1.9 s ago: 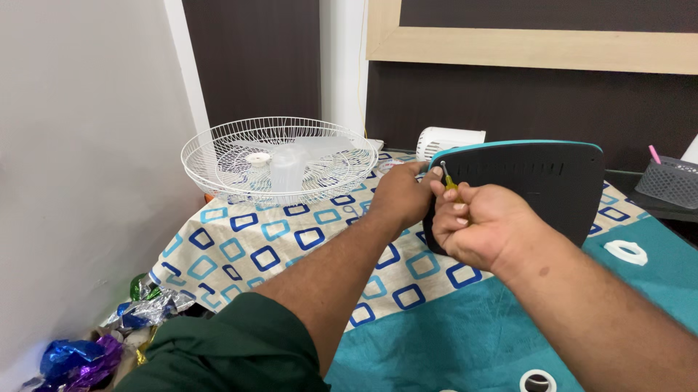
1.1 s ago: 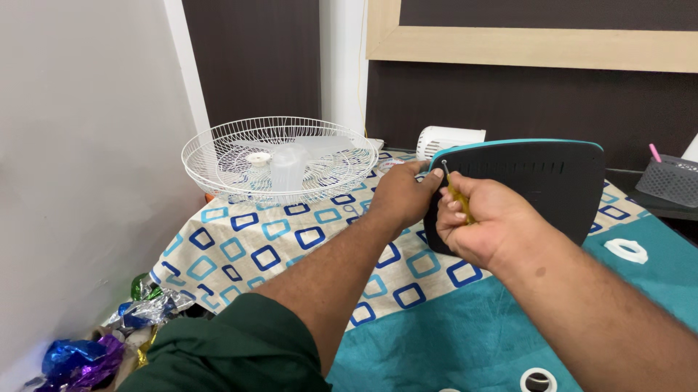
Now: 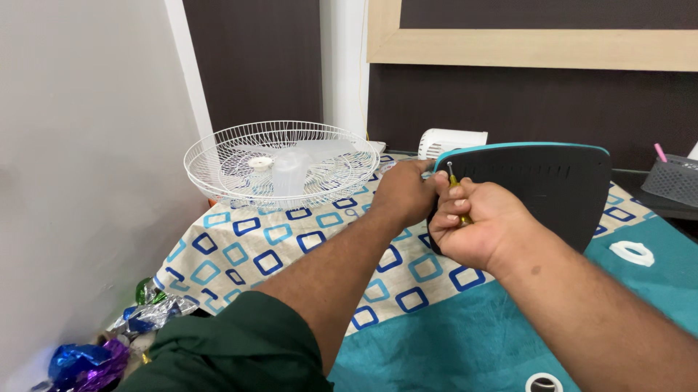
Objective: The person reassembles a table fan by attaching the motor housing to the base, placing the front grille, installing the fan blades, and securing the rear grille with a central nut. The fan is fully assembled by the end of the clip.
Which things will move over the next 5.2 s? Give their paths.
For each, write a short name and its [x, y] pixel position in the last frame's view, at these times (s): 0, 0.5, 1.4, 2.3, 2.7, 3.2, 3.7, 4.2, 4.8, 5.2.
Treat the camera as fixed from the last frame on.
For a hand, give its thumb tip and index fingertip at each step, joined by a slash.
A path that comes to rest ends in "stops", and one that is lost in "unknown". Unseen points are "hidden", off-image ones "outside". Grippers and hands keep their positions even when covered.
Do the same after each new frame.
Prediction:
yellow-handled screwdriver: [456, 187] [496, 253] [537, 261] [601, 263] stops
small silver screw: hidden hidden [472, 290] hidden hidden [463, 284] [452, 265] [443, 249] stops
left hand: [442, 174]/[441, 164] [406, 213]/[420, 224] [465, 271]/[486, 271] [452, 269]/[466, 287] [454, 284]/[467, 286] [458, 275]/[465, 292] [439, 253]/[438, 267] [440, 254]/[438, 229] [437, 253]/[439, 232] [438, 254]/[443, 226]
right hand: [459, 182]/[442, 179] [479, 213]/[483, 246] [533, 281]/[535, 258] [587, 263]/[594, 252] [610, 256]/[635, 260] [465, 288]/[462, 287] [463, 268]/[458, 268] [449, 254]/[445, 255] [448, 249]/[443, 254] [445, 251]/[443, 261]

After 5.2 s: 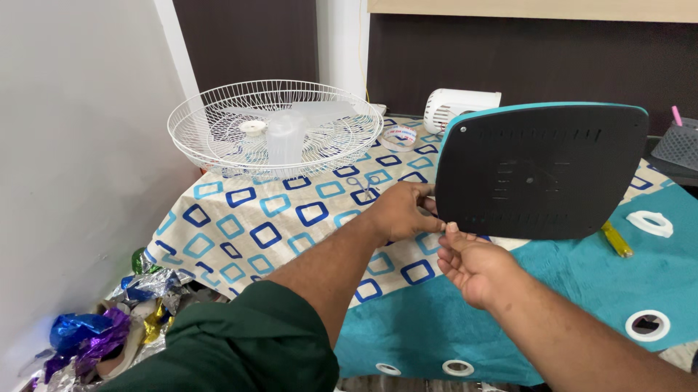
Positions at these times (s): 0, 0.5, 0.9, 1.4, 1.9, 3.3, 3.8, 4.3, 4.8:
yellow-handled screwdriver: [614, 237] [614, 237] [614, 237] [614, 237] [614, 237] [465, 277] [467, 263] stops
right hand: [448, 226]/[446, 236] [454, 227]/[445, 238] [452, 227]/[444, 236] [457, 225]/[455, 237] [609, 235]/[650, 220] [467, 261]/[448, 261] [459, 243]/[457, 255] stops

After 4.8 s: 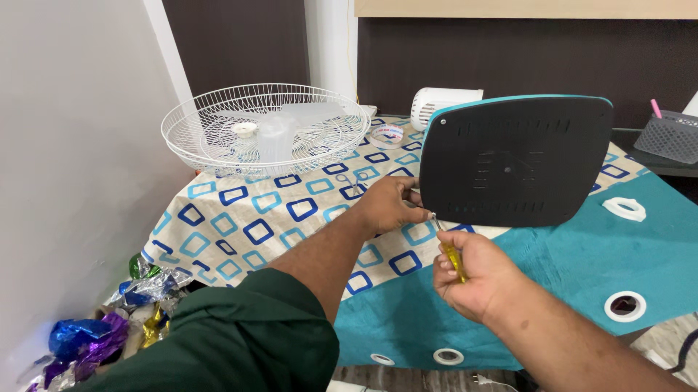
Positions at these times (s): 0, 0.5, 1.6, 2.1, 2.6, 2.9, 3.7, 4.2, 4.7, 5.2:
yellow-handled screwdriver: [452, 254] [451, 253] [451, 250] [454, 251] [452, 249] [448, 247] [450, 245] [502, 267] [616, 237] [600, 220]
left hand: [429, 220]/[429, 193] [427, 221]/[432, 195] [429, 218]/[433, 194] [428, 220]/[433, 194] [429, 218]/[433, 194] [427, 218]/[432, 191] [425, 216]/[429, 194] [406, 205]/[407, 169] [382, 206]/[409, 222] [433, 210]/[511, 234]
right hand: [446, 230]/[443, 245] [446, 233]/[441, 243] [452, 230]/[443, 243] [448, 232]/[440, 239] [444, 228]/[441, 236] [450, 236]/[431, 239] [448, 224]/[437, 236] [494, 239]/[475, 257] [597, 254]/[605, 235] [584, 227]/[587, 211]

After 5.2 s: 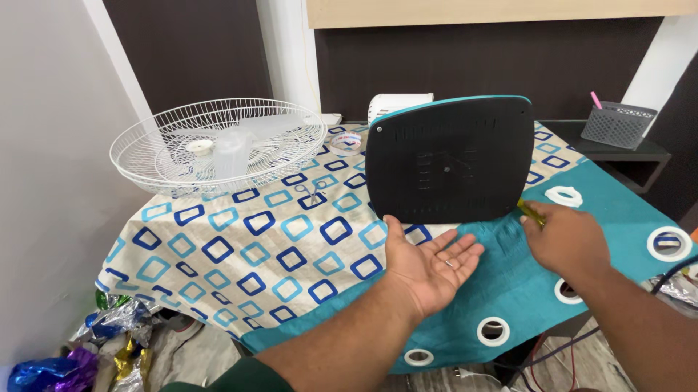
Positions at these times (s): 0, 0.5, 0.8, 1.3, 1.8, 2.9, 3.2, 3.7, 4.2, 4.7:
yellow-handled screwdriver: [531, 212] [522, 208] [522, 208] [522, 208] [522, 208] hidden hidden hidden [524, 205] [524, 242]
small silver screw: [448, 264] [442, 252] [445, 263] [506, 208] [508, 215] [506, 215] stops
left hand: [385, 216]/[459, 232] [381, 213]/[455, 231] [376, 208]/[443, 224] [386, 197]/[369, 202] [404, 206]/[374, 169] [398, 214]/[382, 190] [394, 208]/[385, 194] [395, 212]/[382, 193] [395, 215]/[380, 191] [400, 216]/[382, 186]
right hand: [524, 220]/[526, 204] [453, 261]/[443, 248] [449, 266]/[442, 258] [505, 209]/[506, 210] [511, 219]/[509, 215] [505, 214]/[503, 196] [499, 215]/[501, 200] [505, 220]/[506, 202] [534, 216]/[536, 198] [534, 237]/[523, 243]

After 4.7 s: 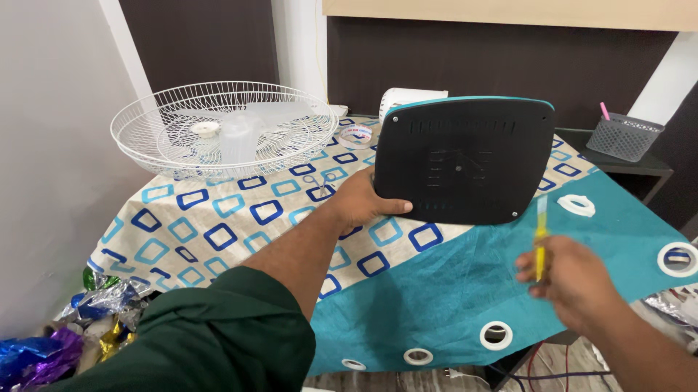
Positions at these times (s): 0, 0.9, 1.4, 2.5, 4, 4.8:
yellow-handled screwdriver: [541, 246] [530, 259] [529, 236] [529, 235] [529, 240] [498, 261]
left hand: [412, 211]/[394, 180] [409, 206]/[393, 183] [408, 206]/[393, 183] [406, 207]/[389, 183] [406, 205]/[395, 185] [388, 199]/[342, 162]
right hand: [546, 241]/[532, 246] [527, 247]/[523, 258] [538, 233]/[515, 240] [529, 222]/[523, 236] [528, 223]/[518, 232] [494, 259]/[477, 250]

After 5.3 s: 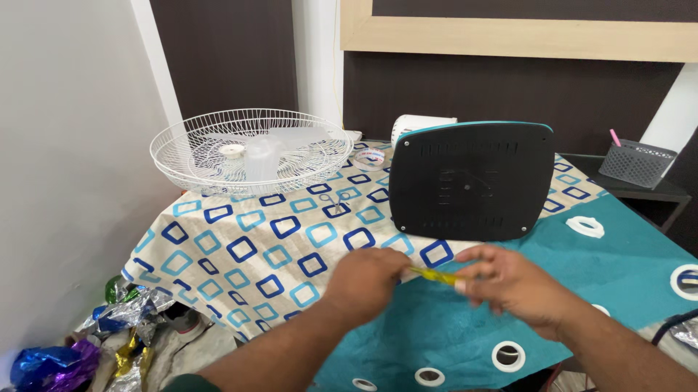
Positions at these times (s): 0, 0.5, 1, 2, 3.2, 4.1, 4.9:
yellow-handled screwdriver: [432, 275] [323, 190] [319, 205] hidden hidden [295, 216] [295, 216]
teal table fan body with black base plate: [470, 181] [470, 181] [474, 175] [469, 171] [462, 186] [469, 184] [543, 162]
left hand: [399, 273]/[408, 271] [305, 198]/[303, 198] [316, 197]/[309, 187] [407, 136]/[406, 145] [447, 139]/[460, 118] [478, 136]/[479, 134] [440, 79]/[440, 76]
right hand: [457, 280]/[459, 269] [573, 195]/[567, 196] [590, 164]/[552, 185] [534, 192]/[530, 186] [541, 180]/[533, 190] [530, 180]/[546, 157] [596, 136]/[607, 108]

